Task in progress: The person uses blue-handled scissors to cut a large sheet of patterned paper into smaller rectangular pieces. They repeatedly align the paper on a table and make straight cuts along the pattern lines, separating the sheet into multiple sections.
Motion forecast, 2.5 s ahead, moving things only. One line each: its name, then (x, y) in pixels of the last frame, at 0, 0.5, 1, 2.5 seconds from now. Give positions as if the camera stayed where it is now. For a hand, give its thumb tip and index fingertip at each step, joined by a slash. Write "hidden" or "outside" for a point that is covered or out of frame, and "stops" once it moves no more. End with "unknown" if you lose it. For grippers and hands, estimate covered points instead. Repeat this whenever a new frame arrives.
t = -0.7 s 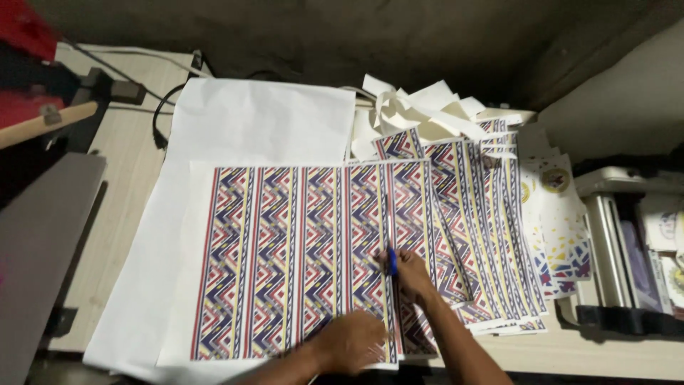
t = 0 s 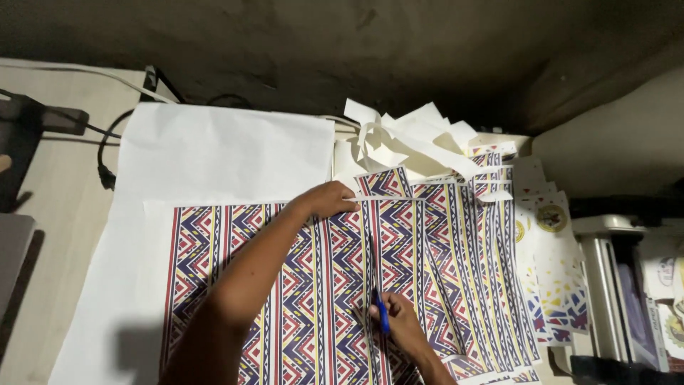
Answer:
blue-handled scissors: (379, 305) (382, 299) (383, 281) outside
left hand: (358, 209)/(353, 210) (359, 210)/(348, 217) (360, 211)/(350, 216) outside
right hand: (370, 307)/(376, 311) (369, 298)/(375, 302) (370, 279)/(378, 284) outside

